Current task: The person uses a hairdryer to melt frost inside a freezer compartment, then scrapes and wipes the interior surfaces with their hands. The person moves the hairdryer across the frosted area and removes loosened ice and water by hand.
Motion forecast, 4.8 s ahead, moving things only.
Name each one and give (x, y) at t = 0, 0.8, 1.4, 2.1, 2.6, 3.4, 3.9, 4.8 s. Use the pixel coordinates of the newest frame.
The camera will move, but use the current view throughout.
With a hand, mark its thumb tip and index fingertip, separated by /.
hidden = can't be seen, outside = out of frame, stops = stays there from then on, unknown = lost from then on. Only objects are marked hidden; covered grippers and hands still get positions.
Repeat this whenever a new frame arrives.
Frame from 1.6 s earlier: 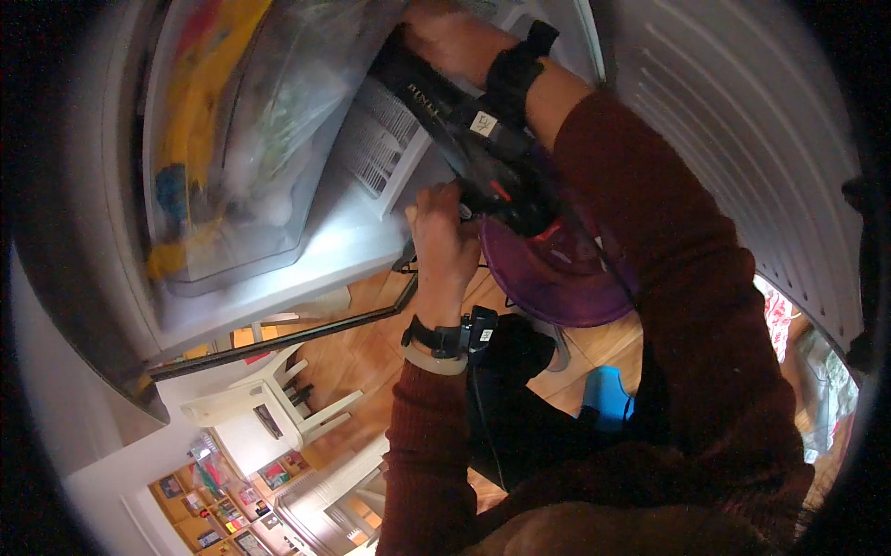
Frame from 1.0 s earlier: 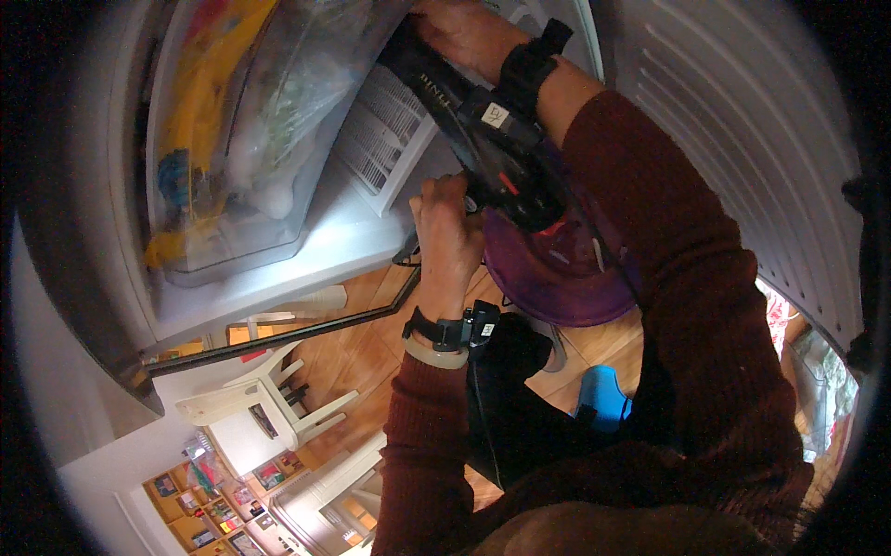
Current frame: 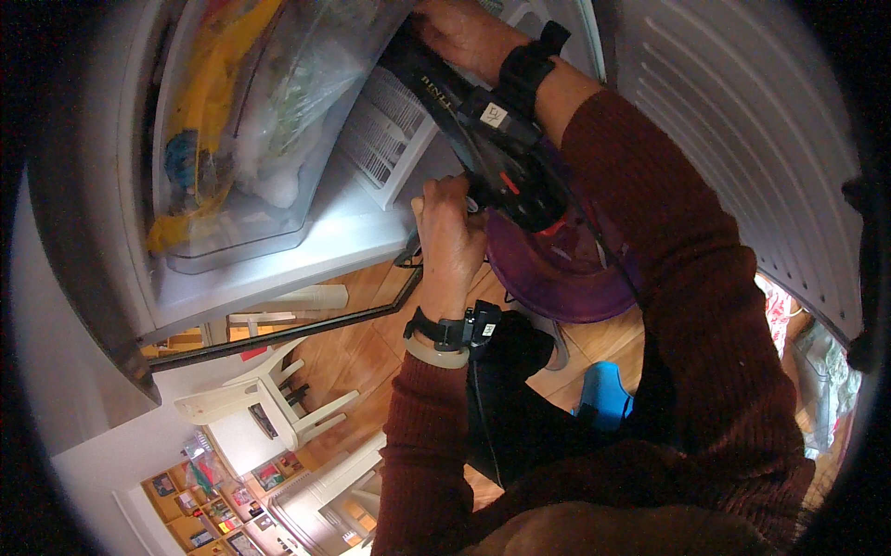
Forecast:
black and red hairdryer: (482, 147) (483, 144) (499, 132) (500, 128) (492, 127) (514, 129) (518, 131) (503, 152)
left hand: (476, 221)/(470, 184) (474, 218)/(472, 179) (487, 207)/(489, 169) (491, 210)/(489, 173) (486, 204)/(483, 176) (494, 199)/(493, 170) (493, 202)/(495, 176) (482, 222)/(485, 193)
right hand: outside/(402, 9) (408, 3)/(391, 9) outside outside outside outside outside outside

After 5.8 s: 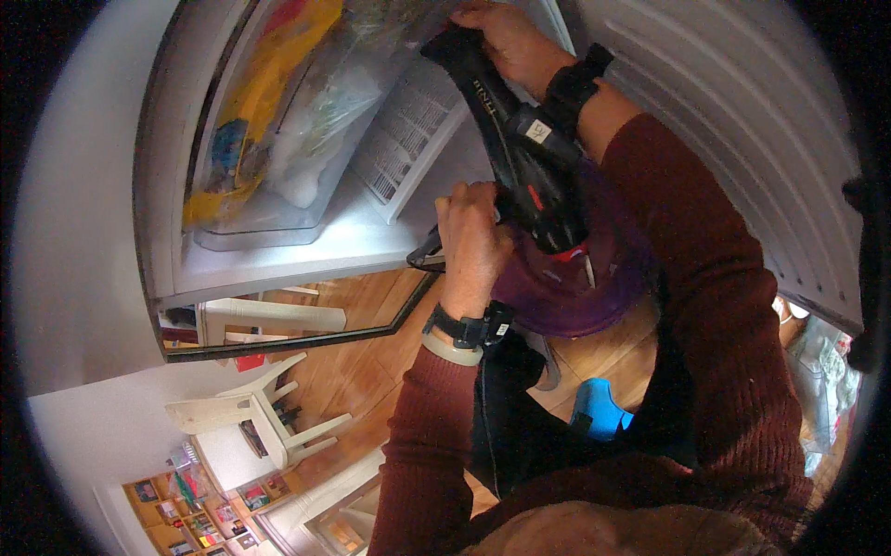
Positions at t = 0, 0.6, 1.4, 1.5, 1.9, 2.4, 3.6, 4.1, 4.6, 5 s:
black and red hairdryer: (518, 158) (529, 156) (532, 153) (532, 153) (522, 139) (513, 75) (498, 146) (469, 149) (433, 176) (420, 217)
left hand: (497, 227)/(497, 193) (505, 219)/(508, 190) (509, 215)/(512, 191) (516, 215)/(513, 192) (527, 206)/(519, 182) (518, 157)/(504, 132) (462, 210)/(383, 120) (391, 215)/(334, 129) (361, 262)/(276, 177) (357, 290)/(270, 228)
right hand: (455, 12)/(442, 20) (469, 6)/(453, 6) outside/(460, 2) outside/(460, 4) outside/(455, 0) outside outside/(437, 49) (432, 6)/(401, 54) (377, 37)/(357, 86) (353, 82)/(338, 131)

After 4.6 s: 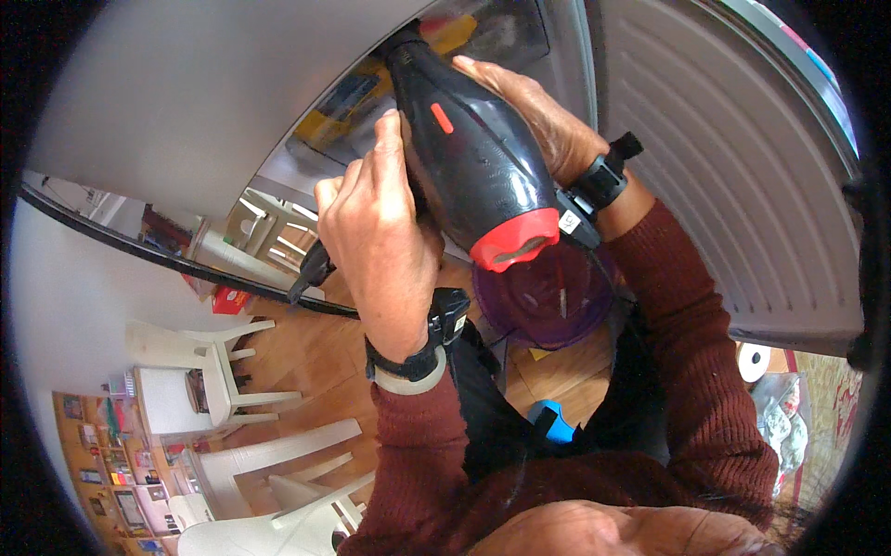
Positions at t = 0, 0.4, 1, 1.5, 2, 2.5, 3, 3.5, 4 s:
black and red hairdryer: (466, 145) (452, 164) (418, 181) (389, 195) (418, 178) (437, 164) (458, 147) (481, 119) (504, 101)
left hand: (400, 187)/(387, 106) (388, 206)/(369, 132) (373, 229)/(347, 159) (373, 227)/(343, 173) (403, 211)/(370, 148) (425, 206)/(392, 130) (450, 186)/(417, 110) (468, 159)/(441, 82) (475, 128)/(458, 61)
right hand: (465, 61)/(439, 84) (448, 78)/(421, 103) (410, 101)/(390, 130) (386, 105)/(363, 146) (416, 86)/(397, 124) (439, 75)/(415, 108) (465, 60)/(435, 90) (488, 41)/(463, 68) (517, 26)/(495, 52)

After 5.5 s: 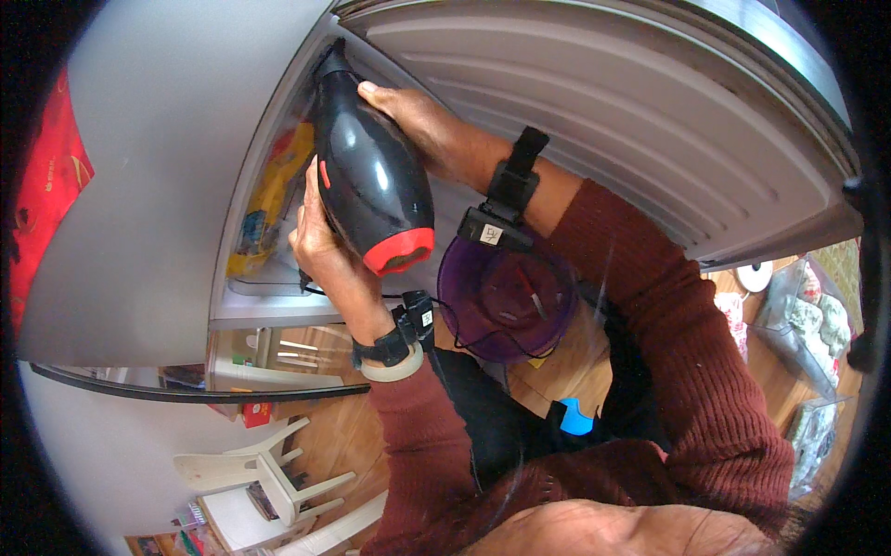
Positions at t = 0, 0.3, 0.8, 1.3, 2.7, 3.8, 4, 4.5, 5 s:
black and red hairdryer: (368, 167) (356, 175) (333, 177) (325, 178) (338, 185) (329, 230) (335, 244) (346, 275) (328, 300)
left hand: (352, 194)/(311, 158) (353, 208)/(312, 181) (385, 205)/(352, 193) (395, 192)/(355, 174) (397, 209)/(371, 193) (379, 256)/(347, 244) (335, 288)/(321, 266) (353, 292)/(316, 276) (341, 315)/(306, 304)
right hand: (356, 90)/(339, 121) (339, 86)/(330, 126) (332, 100)/(332, 122) (329, 115)/(341, 119) (344, 136)/(365, 121) (340, 174)/(343, 160) (344, 180)/(332, 189) (348, 204)/(333, 215) (325, 149)/(326, 150)

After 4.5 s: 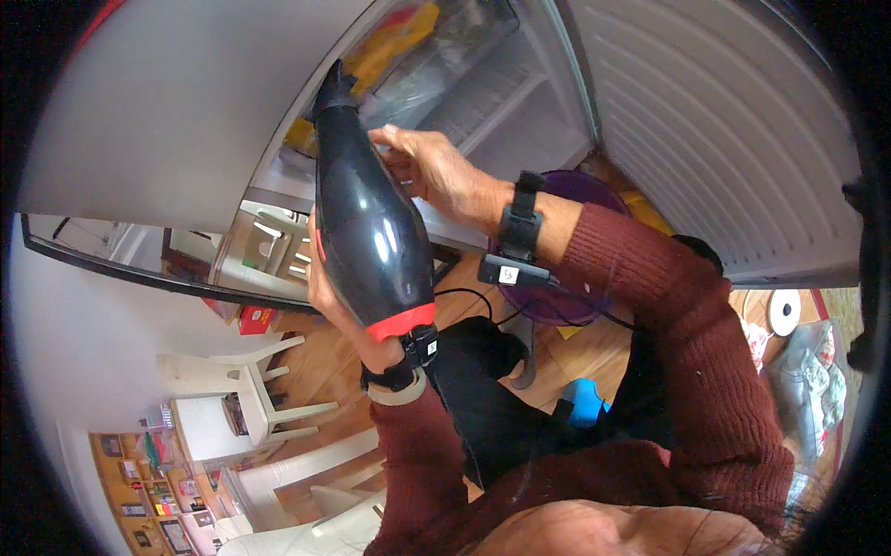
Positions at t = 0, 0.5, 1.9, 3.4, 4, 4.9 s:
black and red hairdryer: (369, 215) (343, 244) (343, 244) (390, 101) (413, 76) (343, 208)
left hand: (374, 238)/(332, 213) (356, 264)/(315, 247) (353, 262)/(306, 246) (367, 134)/(336, 89) (376, 112)/(353, 66) (341, 231)/(290, 207)
right hand: (383, 130)/(365, 140) (365, 61)/(367, 62) (363, 57)/(364, 54) (407, 2)/(370, 25) outside (308, 100)/(279, 142)

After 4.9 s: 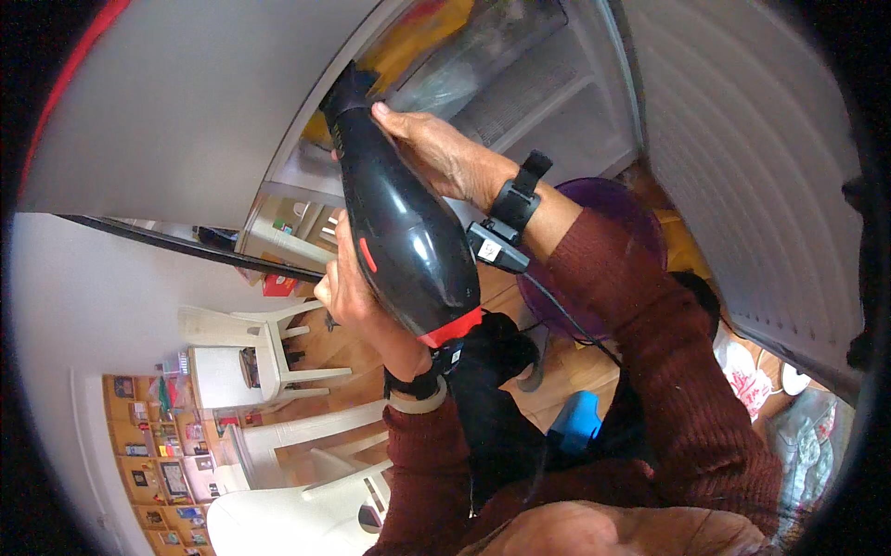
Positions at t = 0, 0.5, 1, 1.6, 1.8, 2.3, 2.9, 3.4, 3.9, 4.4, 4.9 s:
black and red hairdryer: (401, 220) (371, 261) (374, 286) (366, 304) (357, 298) (361, 292) (376, 292) (420, 273) (455, 245) (475, 226) (475, 225)
left hand: (396, 244)/(346, 215) (383, 288)/(341, 270) (383, 333)/(360, 301) (422, 319)/(407, 296) (430, 308)/(397, 282) (430, 301)/(416, 300) (440, 303)/(423, 297) (442, 299)/(424, 276) (455, 281)/(432, 252) (464, 264)/(444, 228) (462, 265)/(444, 229)
right hand: (375, 100)/(342, 138) (339, 159)/(320, 188) (331, 186)/(326, 218) (322, 204)/(337, 219) (333, 207)/(345, 218) (343, 203)/(368, 199) (357, 201)/(366, 215) (407, 193)/(398, 221) (437, 169)/(429, 194) (448, 158)/(438, 185) (442, 167)/(435, 186)

